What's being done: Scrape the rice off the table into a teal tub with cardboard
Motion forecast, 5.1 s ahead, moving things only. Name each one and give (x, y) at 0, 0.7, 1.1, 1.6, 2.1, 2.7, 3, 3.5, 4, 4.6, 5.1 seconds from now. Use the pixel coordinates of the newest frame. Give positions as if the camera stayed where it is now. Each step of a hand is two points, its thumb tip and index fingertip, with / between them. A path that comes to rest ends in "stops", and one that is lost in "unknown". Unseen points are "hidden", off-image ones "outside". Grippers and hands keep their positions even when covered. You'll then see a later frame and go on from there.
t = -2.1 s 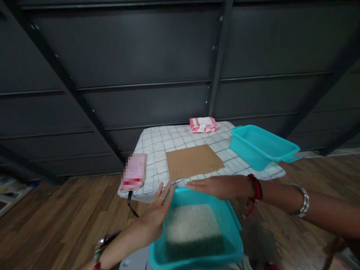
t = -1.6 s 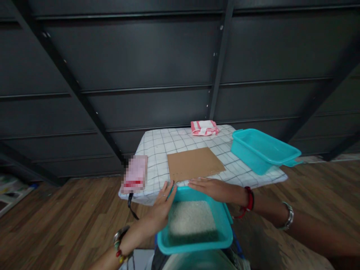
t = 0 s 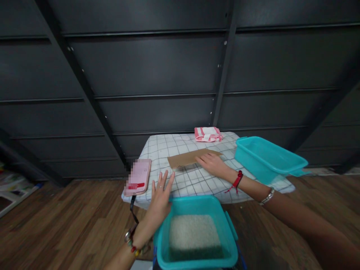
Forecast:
brown cardboard sheet: (194, 157) (192, 154) (195, 134) (193, 144) (195, 146) (207, 151) (208, 162) (207, 165) (219, 169) (213, 201) (206, 158)
left hand: (164, 202)/(174, 174) (168, 203)/(172, 182) (168, 203)/(171, 180) (168, 205)/(170, 182) (168, 205)/(168, 182) (168, 204)/(168, 183) (168, 204)/(168, 184) (168, 204)/(168, 184) (168, 204)/(169, 184) (167, 203)/(169, 185) (167, 203)/(170, 188)
right hand: (201, 163)/(195, 160) (201, 153)/(195, 149) (201, 137)/(194, 133) (193, 144)/(189, 142) (197, 146)/(191, 145) (212, 152)/(203, 149) (213, 163)/(203, 161) (212, 165)/(201, 163) (228, 170)/(214, 169) (233, 207)/(220, 210) (206, 165)/(201, 162)

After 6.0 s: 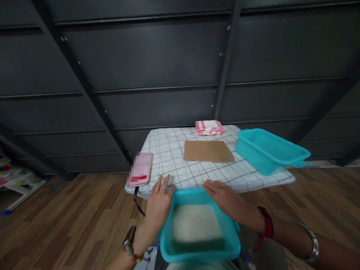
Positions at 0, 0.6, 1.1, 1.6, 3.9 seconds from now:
teal tub of rice: (199, 225) (200, 225) (202, 166) (194, 148) (234, 123)
left hand: (166, 193)/(174, 187) (168, 193)/(177, 188) (174, 141)/(175, 146) (183, 134)/(182, 130) (233, 113)/(235, 111)
right hand: (210, 191)/(202, 188) (212, 191)/(204, 190) (217, 138)/(211, 141) (205, 132)/(200, 131) unknown

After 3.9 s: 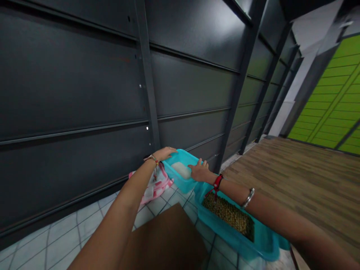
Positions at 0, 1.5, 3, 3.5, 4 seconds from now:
brown cardboard sheet: (163, 246) (163, 246) (163, 246) (163, 246) (155, 263)
pink and white folded cloth: (152, 185) (142, 192) (141, 196) (142, 201) (141, 203)
left hand: (177, 158)/(179, 153) (136, 191)/(133, 185) (174, 195)/(173, 178) (132, 256)/(128, 219) outside/(124, 246)

